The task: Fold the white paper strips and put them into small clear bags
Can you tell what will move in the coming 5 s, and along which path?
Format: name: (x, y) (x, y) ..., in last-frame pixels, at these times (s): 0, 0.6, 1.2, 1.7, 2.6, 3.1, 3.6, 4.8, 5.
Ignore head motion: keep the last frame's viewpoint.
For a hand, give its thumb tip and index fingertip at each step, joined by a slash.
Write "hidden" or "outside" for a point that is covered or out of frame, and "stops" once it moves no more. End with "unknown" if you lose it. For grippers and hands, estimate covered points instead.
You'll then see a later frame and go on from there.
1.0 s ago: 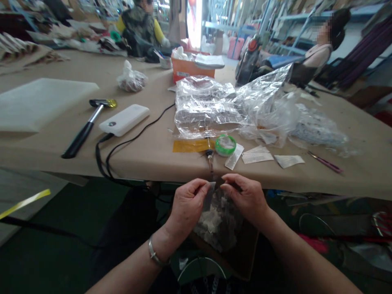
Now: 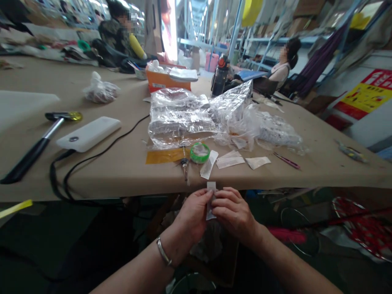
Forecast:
white paper strip: (211, 200) (214, 210) (215, 214) (217, 215) (213, 218) (212, 219) (217, 231) (209, 232) (207, 232)
white paper strip: (229, 160) (231, 172) (217, 212) hidden hidden hidden hidden hidden hidden
white paper strip: hidden (258, 163) (258, 163) (259, 162) (215, 217) hidden hidden hidden hidden
left hand: (218, 191)/(217, 193) (215, 198)/(219, 198) (222, 202)/(223, 201) (218, 203)/(221, 204) (220, 207)/(221, 206) (219, 207)/(219, 206) (224, 213)/(230, 221) (221, 218)/(222, 224) (220, 215)/(221, 223)
right hand: (216, 215)/(212, 216) (232, 179)/(227, 176) (222, 218)/(216, 222) (248, 180)/(255, 163) (218, 229)/(212, 228) (217, 230)/(211, 230) (222, 207)/(225, 211) (220, 217)/(214, 202) (219, 210)/(218, 208)

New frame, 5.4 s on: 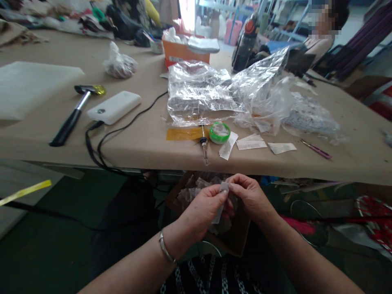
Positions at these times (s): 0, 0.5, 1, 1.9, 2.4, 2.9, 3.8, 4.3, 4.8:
white paper strip: (220, 203) (208, 176) (206, 172) (204, 176) hidden hidden hidden hidden hidden
white paper strip: hidden hidden hidden (227, 144) (226, 147) (226, 149) (230, 190) (232, 193) (232, 193)
white paper strip: hidden hidden hidden hidden hidden (250, 140) (249, 152) (235, 189) hidden
left hand: (232, 190)/(234, 200) (207, 173)/(209, 175) (204, 167)/(206, 172) (203, 167)/(205, 173) (198, 178)/(202, 177) (211, 183)/(214, 187) (232, 180)/(235, 178) (239, 181)/(241, 178) (238, 181)/(239, 180)
right hand: (228, 185)/(229, 188) (211, 172)/(211, 175) (211, 167)/(210, 170) (209, 171)/(209, 172) (222, 140)/(222, 132) (232, 161)/(227, 158) (249, 161)/(246, 154) (239, 199)/(233, 200) (240, 201)/(233, 196)

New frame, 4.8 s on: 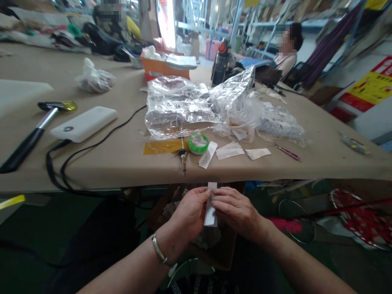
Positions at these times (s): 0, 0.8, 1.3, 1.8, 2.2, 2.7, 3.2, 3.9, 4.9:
white paper strip: (211, 204) (213, 206) (207, 207) (209, 207) (209, 210) (205, 218) (200, 221) (194, 218) (184, 187)
white paper strip: (258, 154) (256, 173) (206, 207) hidden hidden hidden hidden hidden hidden
left hand: (217, 191)/(217, 190) (215, 193)/(219, 194) (213, 195)/(212, 193) (213, 193)/(212, 194) (214, 196)/(219, 196) (216, 206)/(217, 212) (214, 207)/(212, 215) (206, 204)/(207, 210) (182, 182)/(186, 185)
right hand: (219, 211)/(211, 208) (254, 179)/(250, 176) (213, 217)/(207, 216) (216, 217)/(210, 218) (222, 199)/(221, 193) (209, 197)/(213, 199) (210, 201)/(207, 190) (205, 198)/(202, 187) (187, 180)/(187, 183)

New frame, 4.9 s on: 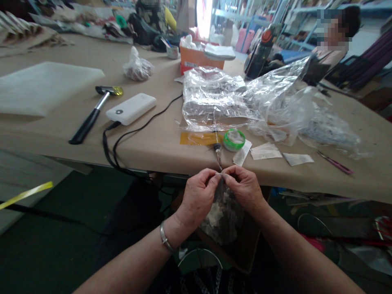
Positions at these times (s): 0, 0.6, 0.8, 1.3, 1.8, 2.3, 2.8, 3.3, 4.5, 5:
white paper strip: hidden hidden (243, 152) (242, 155) (247, 175) (238, 198) (245, 199) (248, 204) hidden hidden
white paper strip: hidden hidden hidden hidden (271, 151) (265, 154) (258, 196) (252, 205) hidden hidden
white paper strip: hidden hidden hidden hidden hidden hidden (309, 159) (309, 159) (318, 164) (295, 179)
left hand: (219, 176)/(222, 180) (219, 173)/(221, 177) (218, 171)/(221, 175) (214, 183)/(217, 179) (242, 179)/(246, 186) (244, 185)/(246, 187) (250, 187)/(255, 186) (254, 193)/(259, 194) unknown
right hand: (224, 175)/(222, 178) (224, 173)/(223, 176) (224, 171)/(223, 174) (242, 171)/(240, 162) (250, 188)/(244, 185) (257, 170)/(258, 157) (257, 203)/(250, 204) (250, 216)/(245, 220) (306, 175)/(296, 172) unknown

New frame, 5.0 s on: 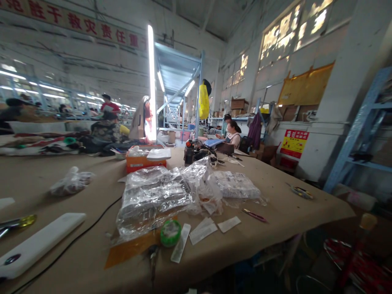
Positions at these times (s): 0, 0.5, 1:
white paper strip: (215, 262) outside outside

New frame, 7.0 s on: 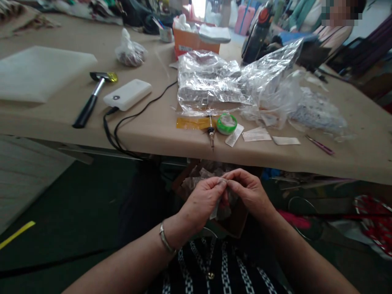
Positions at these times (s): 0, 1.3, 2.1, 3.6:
white paper strip: (217, 198) (211, 175) (212, 160) (209, 167)
left hand: (230, 182)/(227, 197) (217, 168)/(216, 183) (210, 155)/(214, 159) (209, 159)/(212, 164)
right hand: (227, 183)/(226, 182) (212, 169)/(214, 172) (216, 156)/(214, 158) (222, 157)/(220, 154)

